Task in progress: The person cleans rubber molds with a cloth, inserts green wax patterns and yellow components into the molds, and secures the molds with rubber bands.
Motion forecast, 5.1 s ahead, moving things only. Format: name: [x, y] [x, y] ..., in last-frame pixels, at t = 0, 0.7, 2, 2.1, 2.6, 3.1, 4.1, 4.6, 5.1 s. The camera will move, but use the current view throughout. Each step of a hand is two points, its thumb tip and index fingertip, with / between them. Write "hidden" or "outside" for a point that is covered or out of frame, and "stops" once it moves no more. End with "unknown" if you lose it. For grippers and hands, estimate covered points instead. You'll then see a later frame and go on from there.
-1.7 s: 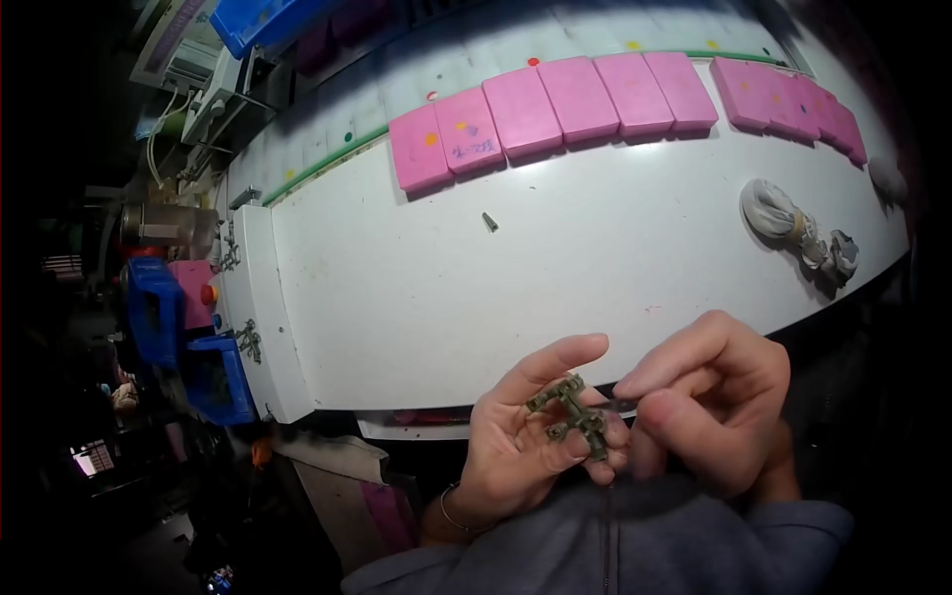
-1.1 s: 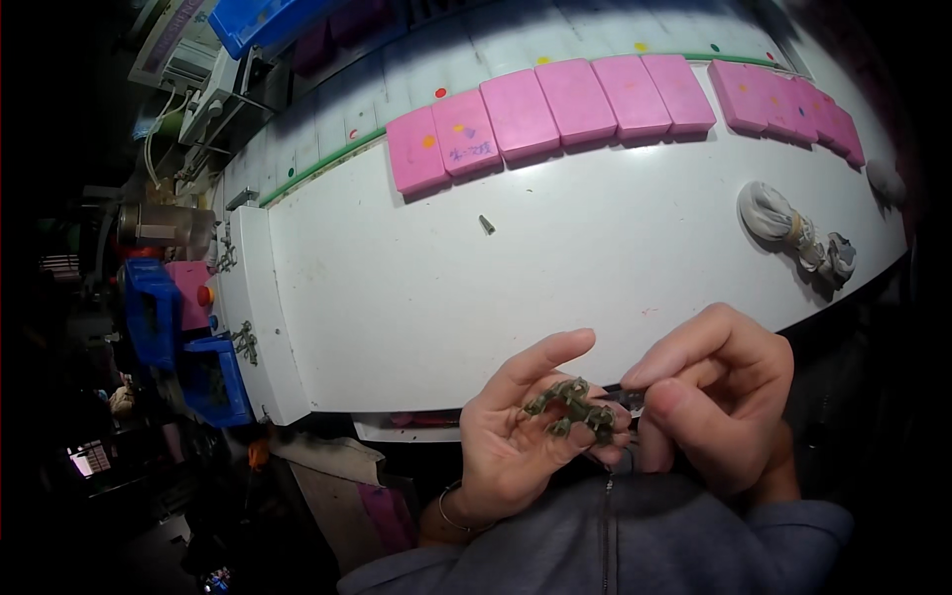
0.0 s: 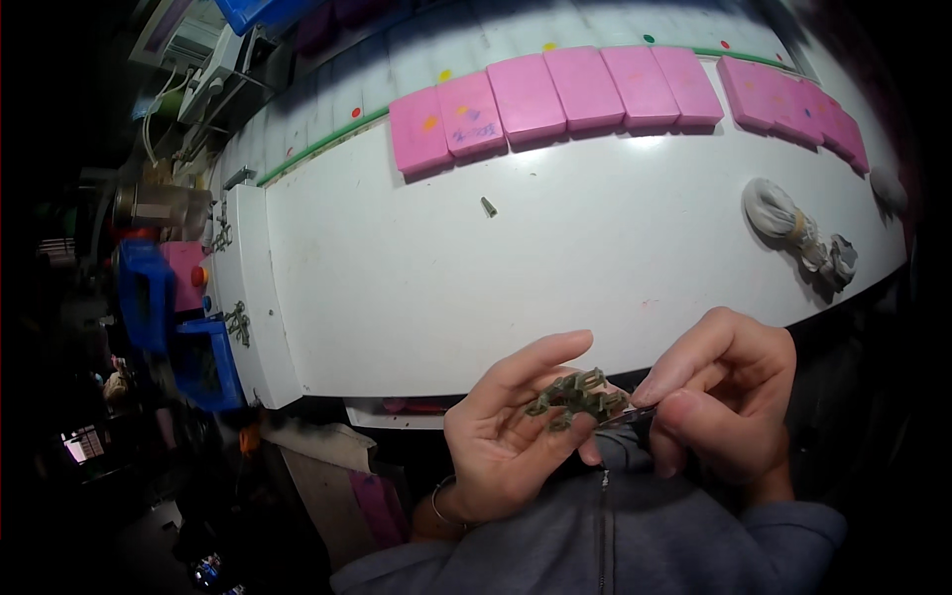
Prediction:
green wax pattern: [580, 399] [594, 390] [580, 385] [579, 382] [585, 376] [585, 376] [607, 386] [605, 385] [589, 427]
thin metal blade tool: [626, 412] [633, 410] [633, 410] [634, 410] [639, 410] [644, 411] [676, 393] [681, 383] [698, 381]
left hand: [581, 428]/[569, 329] [585, 428]/[584, 346] [574, 404]/[562, 355] [577, 408]/[563, 355] [584, 405]/[569, 355] [582, 404]/[563, 357] [584, 409]/[579, 356] [584, 408]/[589, 352] [579, 441]/[623, 422]
right hand: [663, 394]/[659, 388] [653, 420]/[653, 386] [636, 426]/[653, 401] [638, 427]/[654, 399] unknown

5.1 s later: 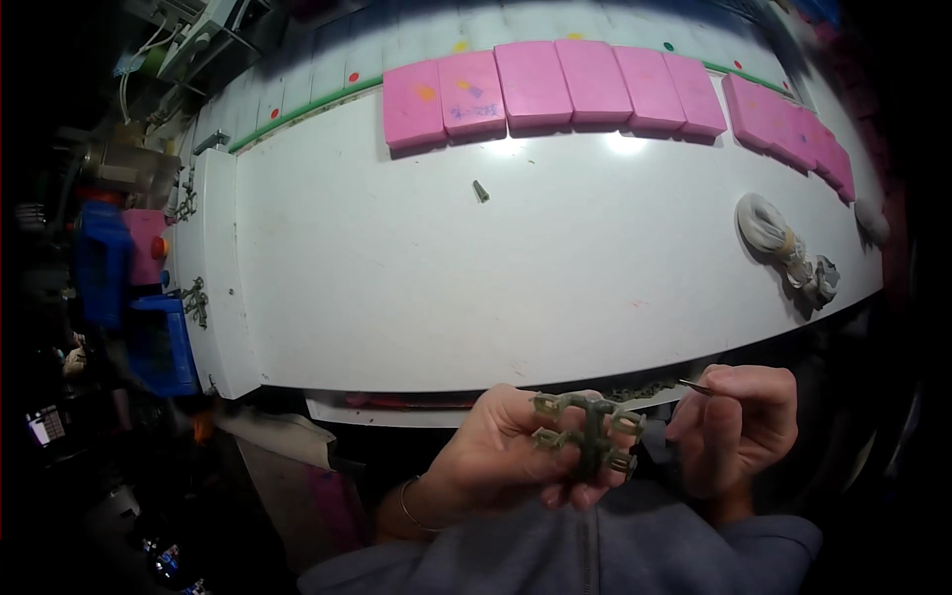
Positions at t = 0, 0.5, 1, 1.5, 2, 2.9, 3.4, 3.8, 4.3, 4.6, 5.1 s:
green wax pattern: [591, 431] [582, 438] [594, 414] [585, 415] [571, 377] [591, 389] [606, 417] [602, 414] [605, 416] [614, 412] [618, 408]
thin metal blade tool: [696, 387] [692, 382] [693, 377] [682, 376] [677, 365] [671, 366] [678, 401] [656, 384] [648, 381] [653, 374] [676, 362]
left hand: [582, 447]/[624, 427] [541, 443]/[633, 458] [567, 436]/[627, 425] [546, 408]/[619, 427] [553, 395]/[594, 337] [559, 412]/[567, 352] [587, 439]/[572, 384] [591, 434]/[586, 392] [612, 447]/[595, 416] [576, 436]/[607, 376] [590, 423]/[599, 389]
right hand: [707, 396]/[719, 376] [699, 388]/[711, 369] [697, 388]/[708, 366] [687, 389]/[699, 365] [682, 382]/[691, 360] [680, 376]/[687, 357] [708, 410]/[714, 385] [684, 383]/[697, 369] [665, 390]/[675, 356] [668, 381]/[677, 344] [701, 345]/[678, 331]

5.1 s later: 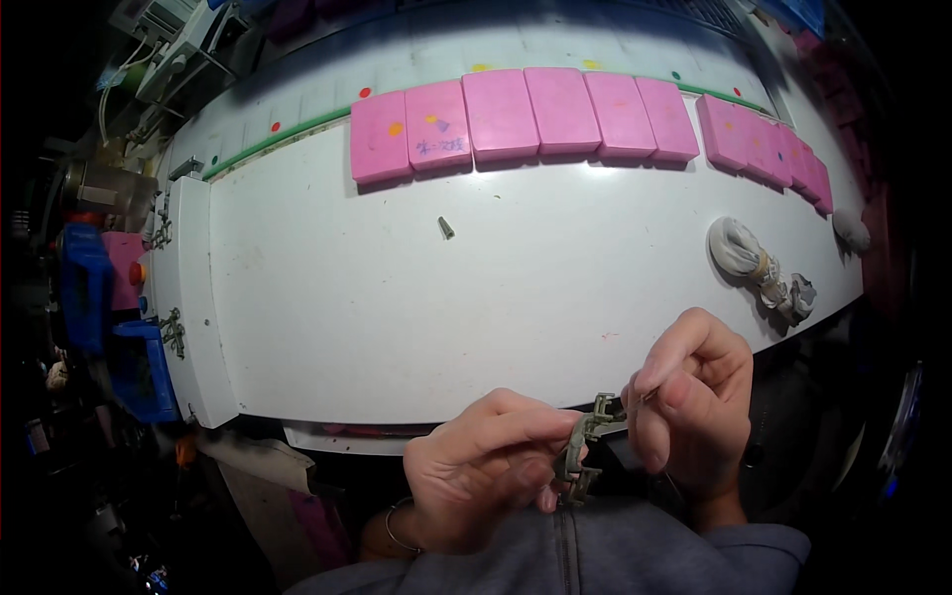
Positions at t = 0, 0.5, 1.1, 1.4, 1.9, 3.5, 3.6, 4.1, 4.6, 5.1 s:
green wax pattern: [582, 446] [601, 436] [587, 431] [583, 432] [572, 430] [583, 434] [585, 448] [583, 447] [581, 435] [580, 438]
thin metal blade tool: [640, 402] [647, 396] [653, 408] [639, 427] [624, 425] [625, 433] [636, 446] [631, 459] [628, 435] [629, 448]
left hand: [552, 463]/[565, 426] [537, 460]/[561, 424] [536, 486]/[556, 444] [535, 473]/[557, 441] [545, 473]/[559, 447] [542, 454]/[544, 446] [544, 456]/[544, 452] [543, 487]/[538, 458] [554, 457]/[551, 457] [546, 450]/[528, 450]
right hand: [665, 385]/[642, 371] [661, 394]/[658, 366] [661, 405]/[673, 381] [642, 434]/[664, 404] [648, 418]/[642, 415] [629, 454]/[656, 435] [633, 469]/[667, 449] [595, 495]/[656, 451] [643, 440]/[653, 439] [633, 452]/[655, 447]

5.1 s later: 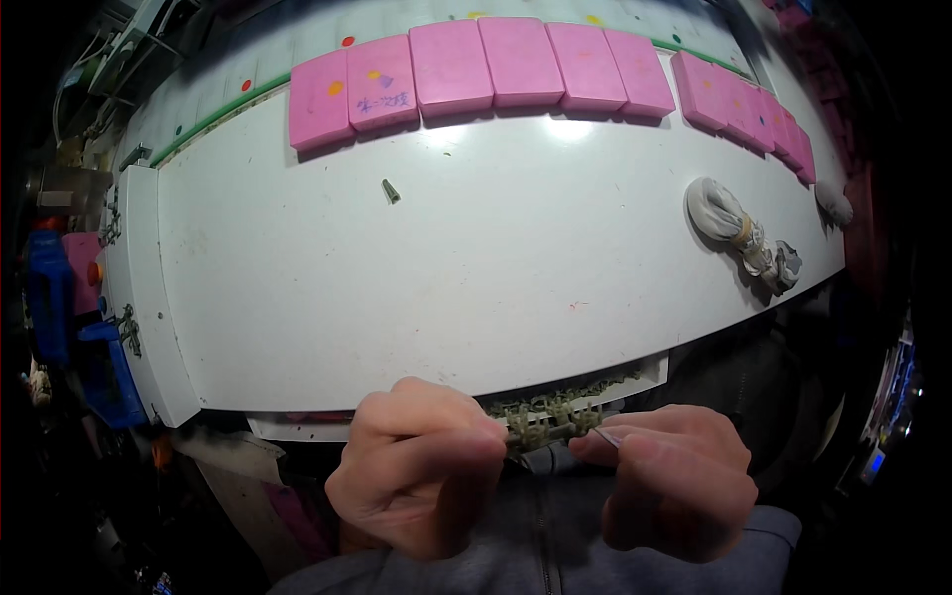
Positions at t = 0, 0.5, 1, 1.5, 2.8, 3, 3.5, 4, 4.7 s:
green wax pattern: [550, 428] [553, 422] [558, 417] [562, 420] [568, 409] [579, 417] [583, 440] [605, 443] [609, 438]
thin metal blade tool: [608, 437] [602, 431] [617, 423] [625, 442] [654, 420] [652, 405] [644, 432] [668, 429] [658, 430]
left hand: [511, 443]/[489, 445] [517, 453]/[496, 458] [512, 442]/[500, 430] [507, 442]/[496, 435] [513, 428]/[502, 418] [518, 427]/[523, 407] [532, 446]/[532, 388] [559, 453]/[564, 392] [546, 431]/[579, 375]
right hand: [613, 440]/[639, 439] [613, 433]/[624, 429] [618, 437]/[641, 428] [610, 478]/[659, 443] [673, 445]/[694, 408] [681, 414]/[684, 394] [657, 417]/[662, 388] [694, 407]/[686, 388] [680, 407]/[674, 395]

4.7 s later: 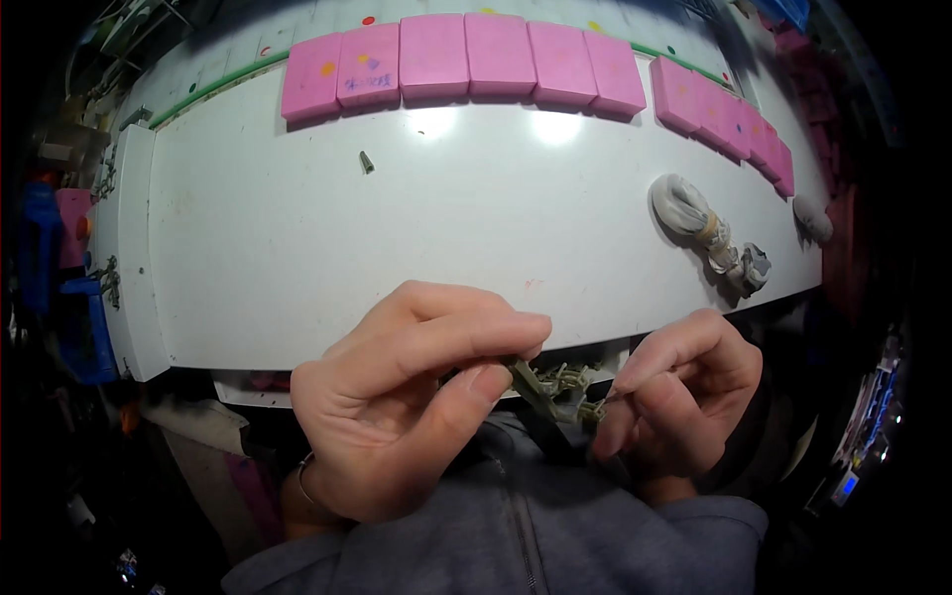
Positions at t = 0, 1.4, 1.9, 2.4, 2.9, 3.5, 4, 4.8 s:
green wax pattern: [550, 396] [556, 374] [560, 367] [574, 362] [577, 355] [563, 361] [563, 387] [588, 395]
thin metal blade tool: [605, 400] [631, 373] [637, 367] [637, 368] [634, 373] [625, 370] [614, 383] [625, 386]
left hand: [487, 383]/[522, 329] [498, 385]/[510, 337] [492, 393]/[515, 340] [498, 394]/[528, 366] [499, 405]/[525, 367] [499, 394]/[528, 367] [510, 401]/[523, 352] [546, 409]/[556, 354]
right hand: [629, 379]/[622, 364] [667, 364]/[657, 339] [664, 367]/[655, 342] [652, 375]/[663, 342] [618, 394]/[649, 375] [617, 396]/[638, 370] [627, 370]/[637, 352] [642, 368]/[635, 354]

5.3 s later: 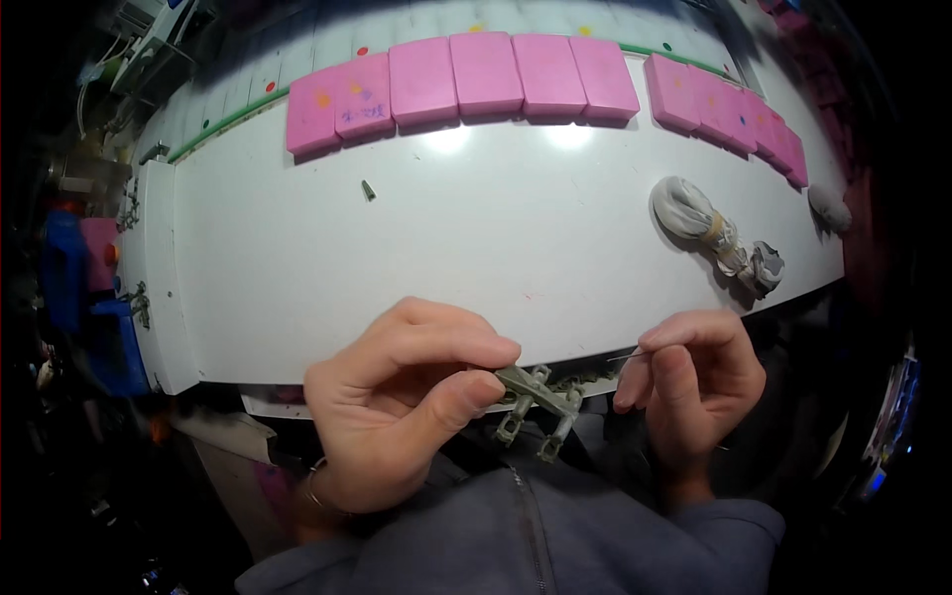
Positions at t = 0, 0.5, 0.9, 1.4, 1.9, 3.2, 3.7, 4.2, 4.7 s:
green wax pattern: [535, 402] [492, 408] [475, 414] [483, 402] [501, 402] [501, 425] [496, 423] [501, 420] [489, 400]
thin metal blade tool: [626, 356] [517, 393] hidden hidden hidden [562, 413] [549, 410] [548, 403] [550, 387]
left hand: [499, 376]/[491, 346] [440, 406]/[426, 367] [435, 424]/[401, 386] [443, 422]/[410, 372] [468, 440]/[446, 420] [470, 451]/[452, 445] [466, 447]/[454, 449] [474, 462]/[449, 449] [455, 426]/[453, 432]
right hand: [654, 349]/[652, 328] [521, 393]/[527, 378] [512, 415]/[539, 368] [525, 416]/[533, 362] [530, 414]/[534, 376] [603, 425]/[612, 408] [559, 447]/[593, 397] [548, 465]/[562, 428] [604, 388]/[589, 375]

